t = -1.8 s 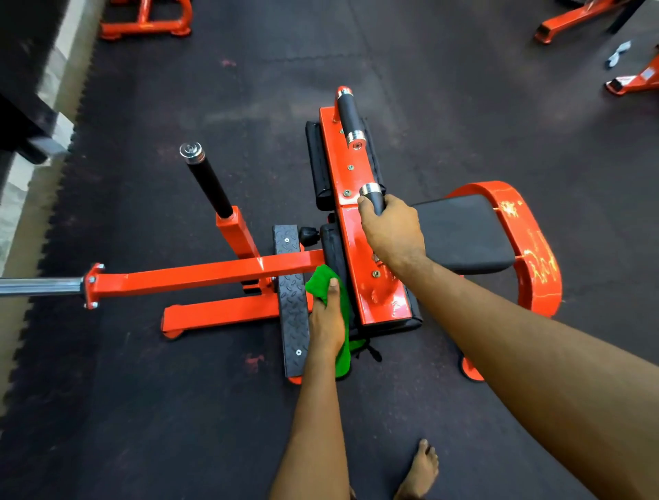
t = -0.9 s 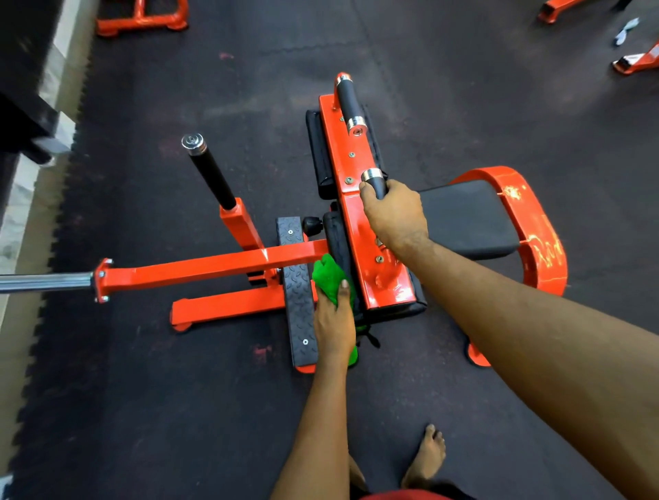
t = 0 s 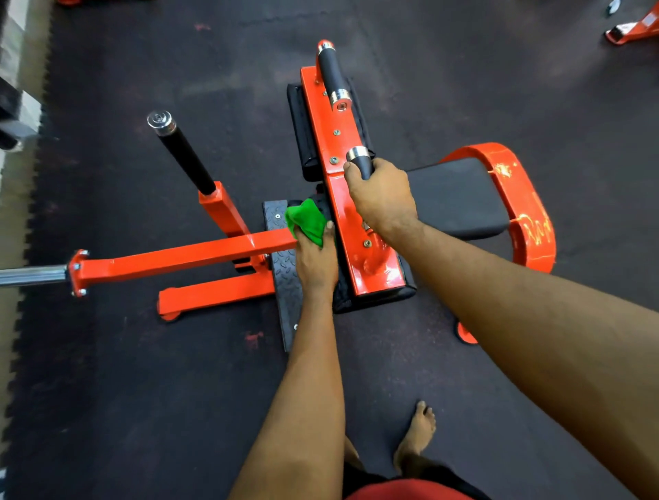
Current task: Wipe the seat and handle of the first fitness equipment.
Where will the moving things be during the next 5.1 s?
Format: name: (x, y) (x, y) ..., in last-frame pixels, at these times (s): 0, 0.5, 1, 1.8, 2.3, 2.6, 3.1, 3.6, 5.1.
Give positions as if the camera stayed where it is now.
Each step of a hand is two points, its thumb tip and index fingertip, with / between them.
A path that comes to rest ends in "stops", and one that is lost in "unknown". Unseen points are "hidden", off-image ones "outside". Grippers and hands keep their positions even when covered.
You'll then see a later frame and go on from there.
green microfiber cloth: (307, 221) (316, 279) (309, 235) (333, 362) (397, 369) (392, 306) (383, 306) (409, 301) (313, 284)
left hand: (329, 226)/(303, 223) (332, 274)/(321, 268) (322, 243)/(305, 237) (337, 323)/(351, 313) (363, 237)/(365, 230) (403, 214)/(382, 211) (405, 221)/(391, 220) (406, 222)/(374, 215) (400, 218)/(376, 207)
right hand: (348, 161)/(357, 182) (350, 162)/(358, 184) (349, 162)/(358, 183) (382, 322)/(368, 319) (415, 343)/(411, 345) (400, 300)/(403, 306) (362, 303)/(381, 309) (398, 295)/(404, 298) (380, 303)/(373, 280)

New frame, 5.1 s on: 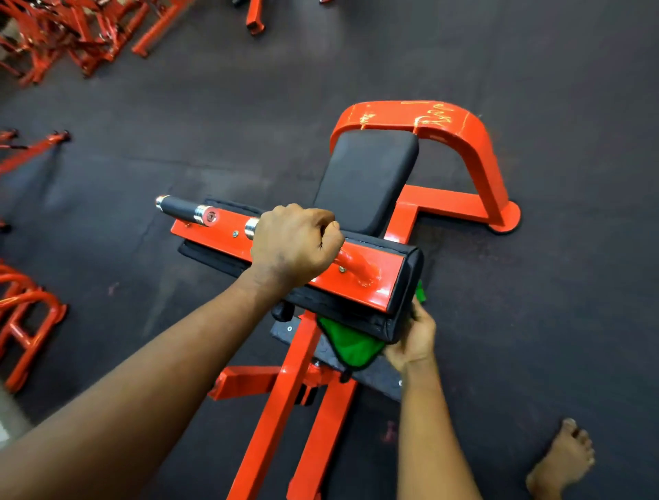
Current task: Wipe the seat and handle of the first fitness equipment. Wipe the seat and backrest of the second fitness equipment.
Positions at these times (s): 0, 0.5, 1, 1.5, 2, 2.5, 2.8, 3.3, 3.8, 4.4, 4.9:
green microfiber cloth: (355, 343) (363, 345) (408, 329) (396, 277) (407, 292) (646, 328) outside outside hidden hidden hidden
left hand: (329, 222)/(305, 239) (326, 224)/(305, 240) (330, 216)/(318, 225) (251, 221)/(266, 205) (285, 247)/(282, 215) (490, 197)/(516, 162) outside unknown
right hand: (413, 289)/(387, 282) (405, 289)/(385, 288) (421, 292)/(426, 287) (378, 225)/(388, 208) (412, 221)/(434, 182) outside unknown

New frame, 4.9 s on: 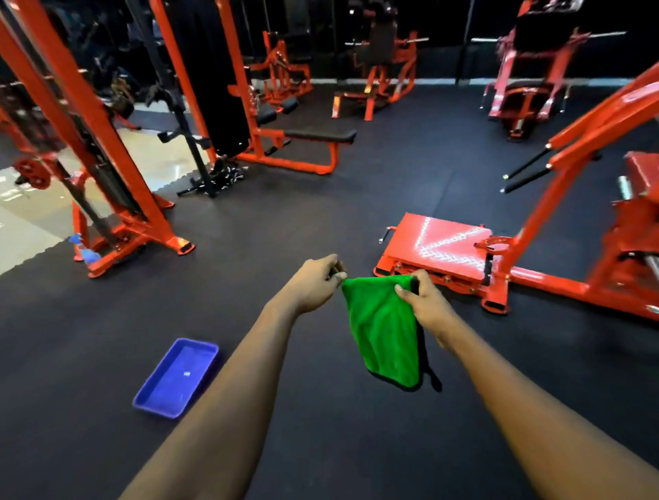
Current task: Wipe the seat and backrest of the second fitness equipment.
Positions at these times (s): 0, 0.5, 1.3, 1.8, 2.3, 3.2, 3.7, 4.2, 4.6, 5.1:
green microfiber cloth: (383, 328) (515, 281) outside outside outside outside outside outside outside outside
left hand: (344, 272)/(343, 274) (471, 225)/(473, 228) outside outside outside outside outside outside outside outside
right hand: (398, 285)/(406, 284) (537, 252)/(544, 252) outside outside outside outside outside outside outside outside

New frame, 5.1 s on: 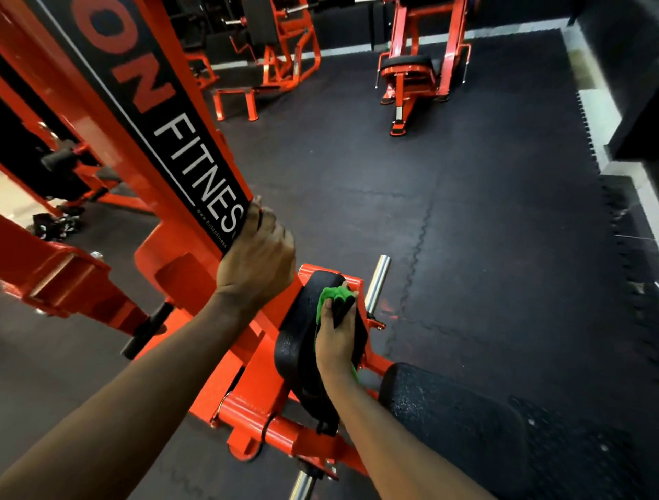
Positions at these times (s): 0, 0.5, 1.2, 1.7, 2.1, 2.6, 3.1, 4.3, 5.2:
green microfiber cloth: (335, 303) (342, 295) (330, 319) (345, 313) (342, 305) (355, 304) (363, 315) (374, 312) (334, 337)
left hand: (286, 250)/(272, 239) (288, 252)/(274, 237) (294, 262)/(279, 245) stops
right hand: (326, 297)/(349, 292) (334, 294)/(346, 293) (319, 313)/(332, 311) (336, 306)/(335, 311) (333, 294)/(344, 294) (343, 297)/(348, 301) (350, 312)/(350, 317) (371, 308)/(371, 322) (323, 339)/(331, 329)

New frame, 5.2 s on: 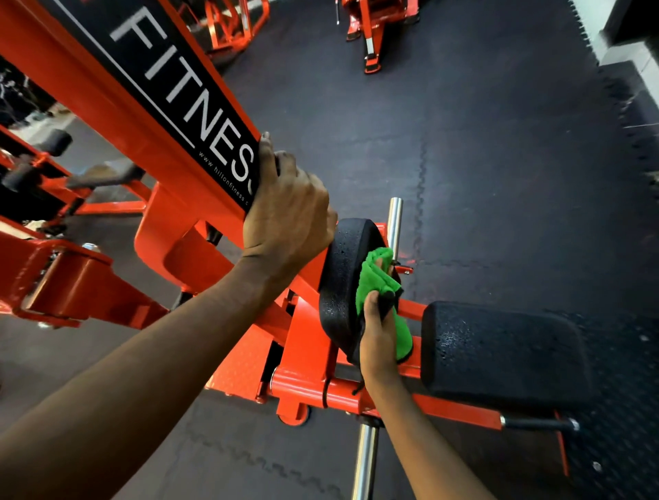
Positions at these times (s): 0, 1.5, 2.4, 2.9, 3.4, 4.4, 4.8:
green microfiber cloth: (379, 287) (401, 264) (363, 279) (358, 260) (362, 230) (360, 271) (357, 244)
left hand: (325, 204)/(291, 197) (324, 206)/(293, 197) (281, 184)/(261, 176) unknown
right hand: (370, 290)/(371, 280) (392, 264)/(382, 267) (321, 289)/(333, 250) (343, 202)/(354, 215) (334, 252)/(335, 221) (337, 210)/(346, 221) (331, 262)/(334, 235)

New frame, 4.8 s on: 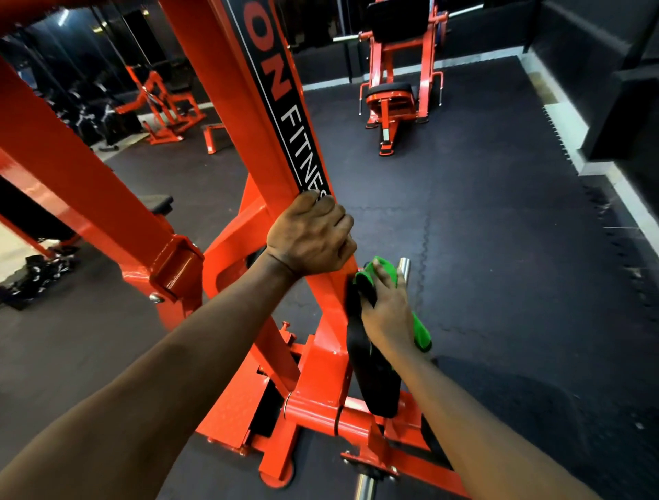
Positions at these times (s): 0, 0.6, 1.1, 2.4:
green microfiber cloth: (383, 280) (397, 325) (383, 324) (370, 295)
right hand: (360, 292)/(364, 271) (390, 310)/(383, 310) (406, 285)/(419, 271) (364, 262)/(361, 262)

